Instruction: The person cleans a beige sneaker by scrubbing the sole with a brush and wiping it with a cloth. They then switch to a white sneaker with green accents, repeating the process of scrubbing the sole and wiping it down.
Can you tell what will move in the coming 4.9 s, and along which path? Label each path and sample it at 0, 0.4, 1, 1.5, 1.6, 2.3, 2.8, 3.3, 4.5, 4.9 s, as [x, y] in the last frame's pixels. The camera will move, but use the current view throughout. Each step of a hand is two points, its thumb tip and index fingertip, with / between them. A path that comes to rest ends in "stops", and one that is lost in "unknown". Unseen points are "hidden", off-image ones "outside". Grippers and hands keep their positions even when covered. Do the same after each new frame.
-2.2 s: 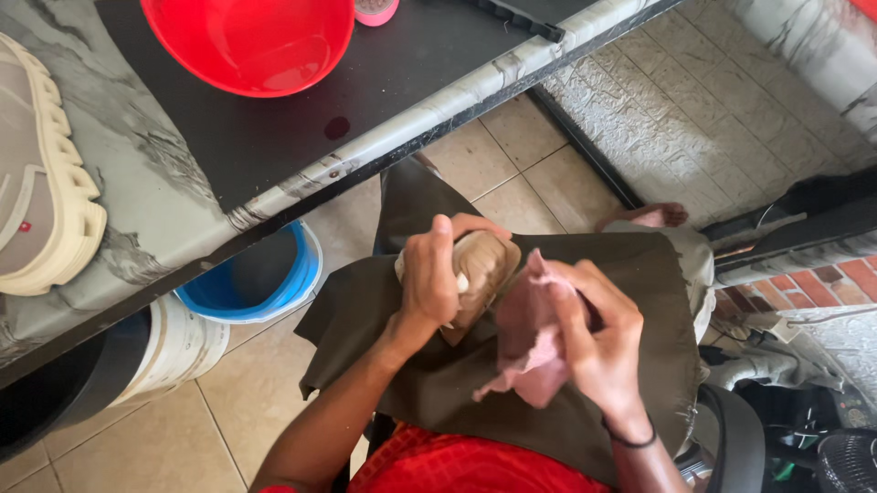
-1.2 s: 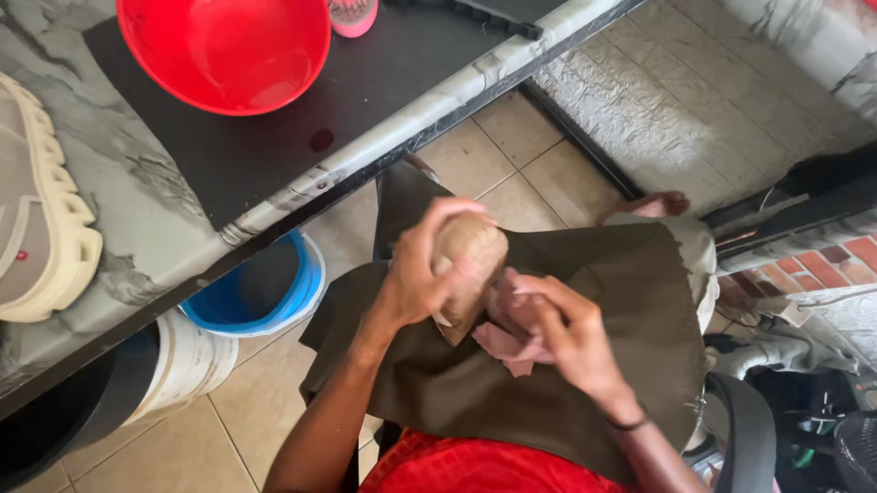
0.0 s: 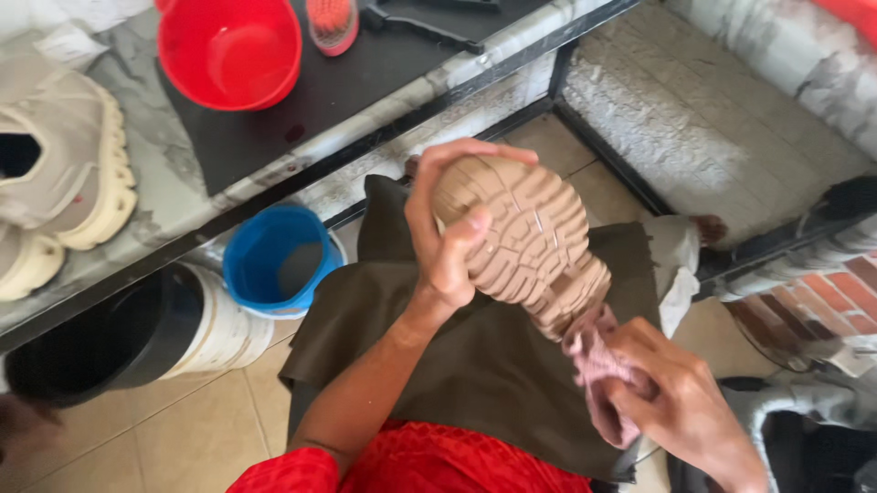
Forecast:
beige and white sneaker with brown sole: [521, 244] [502, 243] [619, 273] [624, 282] [622, 278] [561, 312] [528, 305] [442, 328] [422, 319] [407, 310]
pink cloth: [606, 377] [579, 421] stops
long red scrub brush: [850, 16] [850, 16] [850, 16] [850, 16] [850, 16] [850, 16] [850, 16] [850, 16] hidden [205, 31]
left hand: [484, 218]/[495, 164] [386, 197]/[416, 139] [528, 250]/[499, 174] [550, 316]/[546, 200] [549, 311]/[525, 202] [487, 267]/[566, 211] [460, 200]/[523, 201] [415, 235]/[440, 242] [381, 214]/[416, 249] [376, 215]/[407, 249]
right hand: [613, 389]/[603, 374] [702, 335]/[615, 290] [683, 368]/[621, 299] [647, 382]/[655, 304] [659, 384]/[662, 303] [636, 351]/[541, 347] [599, 350]/[500, 378] [556, 313]/[534, 311] unknown

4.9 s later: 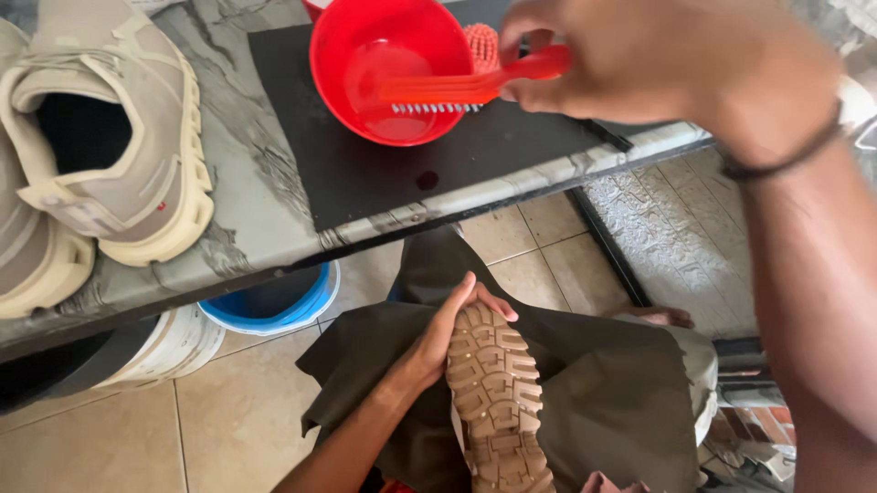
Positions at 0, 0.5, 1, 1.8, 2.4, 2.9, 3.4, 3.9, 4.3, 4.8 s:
beige and white sneaker with brown sole: [496, 397] [490, 395] [494, 405] [572, 414] [564, 404] [569, 412] [573, 410] [578, 415] [575, 417] [586, 417]
long red scrub brush: [473, 86] [422, 91] [521, 68] [662, 401] [603, 403] [607, 414] [616, 431] [623, 431] [624, 419] [630, 412]
left hand: [473, 281]/[500, 326] [472, 281]/[493, 322] [488, 307]/[502, 326] [562, 353]/[573, 349] [548, 348]/[563, 353] [559, 356]/[572, 362] [560, 367]/[574, 372] [572, 367]/[584, 371] [575, 367]/[587, 371] [583, 364]/[597, 370]
right hand: [526, 106]/[511, 72] [468, 101]/[472, 67] [580, 114]/[575, 82] [659, 368]/[665, 397] [617, 364]/[615, 388] [616, 370]/[608, 391] [601, 373]/[606, 405] [605, 371]/[611, 401] [614, 371]/[618, 400] [621, 369]/[624, 396]

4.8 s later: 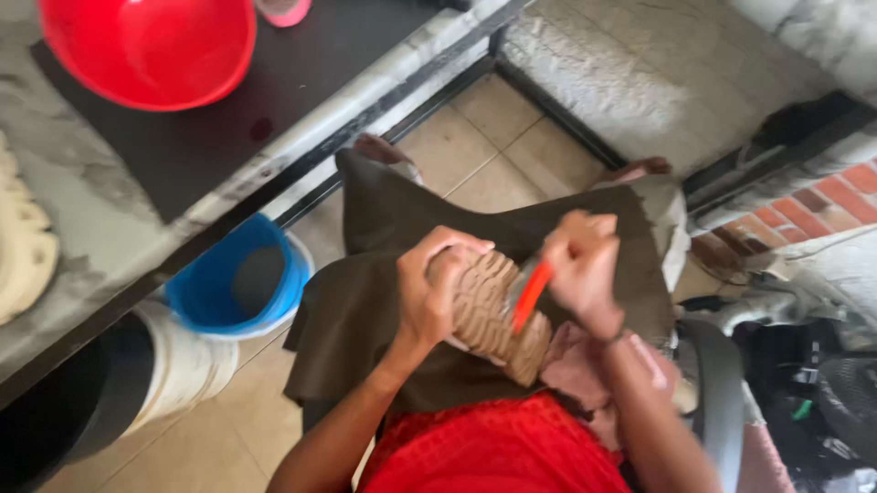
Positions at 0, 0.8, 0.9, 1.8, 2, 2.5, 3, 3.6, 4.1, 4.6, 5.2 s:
beige and white sneaker with brown sole: [489, 308] [493, 322] [495, 320] [481, 307] [488, 305] [489, 331] [482, 333] [491, 337] [494, 342] [491, 342] [498, 342]
pink cloth: [589, 374] [589, 374] [589, 374] [589, 374] [589, 374] [618, 377] [537, 324] [561, 327] [541, 328] [533, 301] [535, 325]
long red scrub brush: [534, 288] [526, 323] [544, 290] [824, 21] hidden hidden hidden hidden hidden hidden hidden
left hand: [467, 261]/[492, 261] [459, 262]/[491, 266] [462, 265]/[491, 269] [442, 223]/[468, 235] [450, 191]/[473, 207] [476, 224]/[497, 240] [470, 223]/[497, 249] [478, 221]/[508, 257] [487, 222]/[516, 257] [485, 219]/[515, 258] [500, 225]/[534, 271]
right hand: [555, 248]/[565, 272] [551, 251]/[555, 278] [553, 250]/[556, 277] [826, 60]/[843, 42] [851, 16]/[863, 30] [641, 376]/[580, 371] [568, 351]/[552, 337] [582, 342]/[572, 347] [565, 362]/[552, 359] [530, 347]/[534, 328] [529, 384]/[520, 366]

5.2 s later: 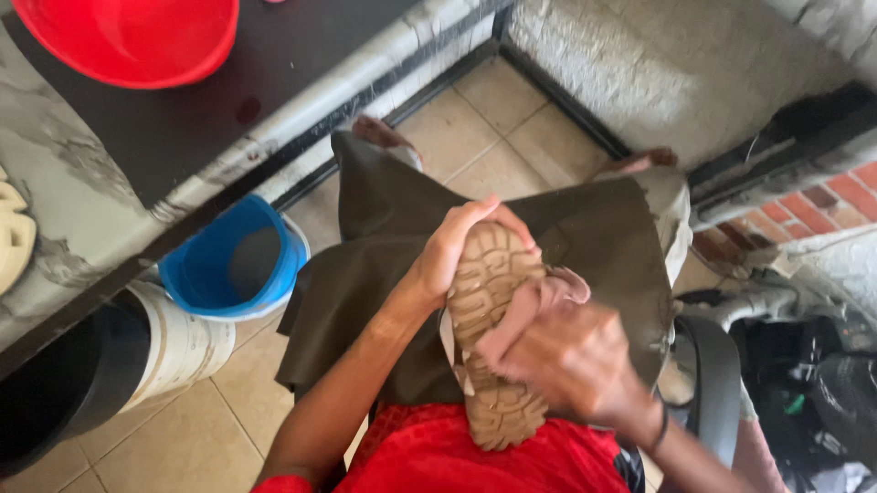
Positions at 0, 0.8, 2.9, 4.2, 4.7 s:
beige and white sneaker with brown sole: [493, 331] [490, 330] [498, 218] [528, 310] [521, 273]
pink cloth: [532, 315] [531, 317] [574, 347] [617, 223] [703, 195]
left hand: [499, 210]/[534, 259] [492, 236]/[495, 234] [377, 191]/[367, 70] [508, 201]/[565, 206] [476, 160]/[540, 179]
right hand: [523, 374]/[515, 356] [551, 346]/[536, 339] [622, 279]/[534, 238] [614, 239]/[584, 179] [770, 160]/[724, 145]

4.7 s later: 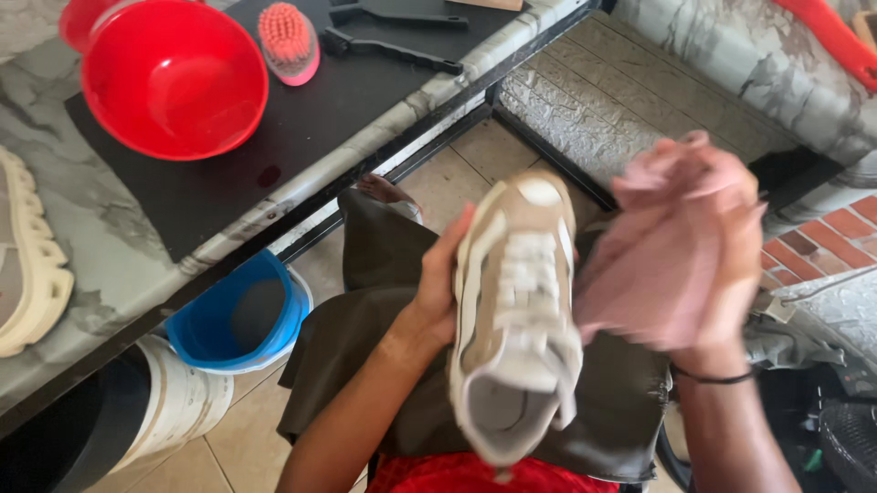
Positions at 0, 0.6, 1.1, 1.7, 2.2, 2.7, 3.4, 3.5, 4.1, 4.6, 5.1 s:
beige and white sneaker with brown sole: [515, 318] [539, 236] [513, 261] [502, 259] [504, 266] [515, 273] [510, 280] [507, 278] [511, 265] [545, 274] [517, 253]
pink cloth: [665, 246] [563, 380] [566, 392] [579, 363] [584, 359] [592, 354] [576, 347] [561, 378] [590, 408] stops
left hand: [471, 217]/[528, 232] [433, 191]/[480, 163] [492, 250]/[482, 255] [497, 262]/[449, 229] [497, 239]/[457, 243] [482, 248]/[492, 248] [461, 230]/[555, 274] [467, 228]/[550, 274] [454, 246]/[493, 239] [500, 278]/[498, 240] [490, 269]/[460, 231]
right hand: [717, 216]/[682, 203] [584, 352]/[545, 308] [543, 345]/[534, 312] [586, 316]/[582, 329] [596, 306]/[572, 297] [622, 288]/[571, 298] [591, 311]/[559, 318] [556, 368]/[538, 358] [579, 332]/[592, 319] [603, 302]/[625, 315] [536, 336]/[557, 287]

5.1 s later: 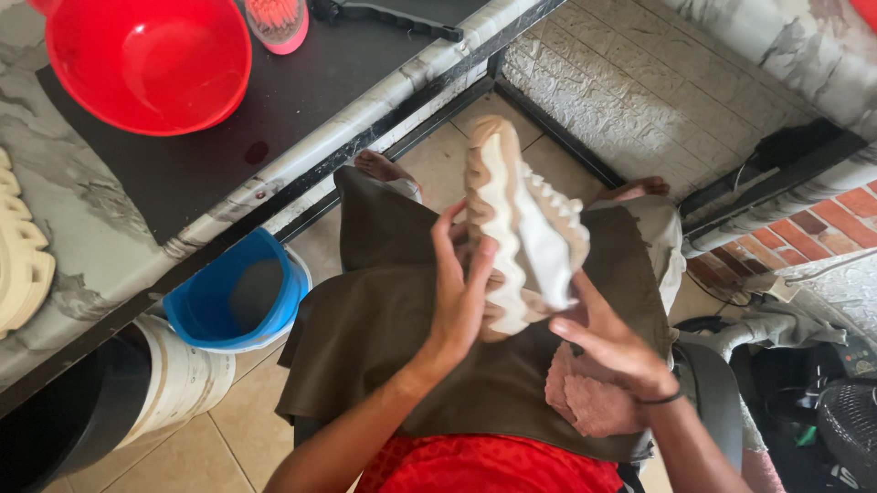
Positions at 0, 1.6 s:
beige and white sneaker with brown sole: [521, 230] [352, 163]
left hand: [494, 247]/[462, 207] [424, 398]/[278, 260]
right hand: [539, 316]/[561, 265] [515, 357]/[484, 266]

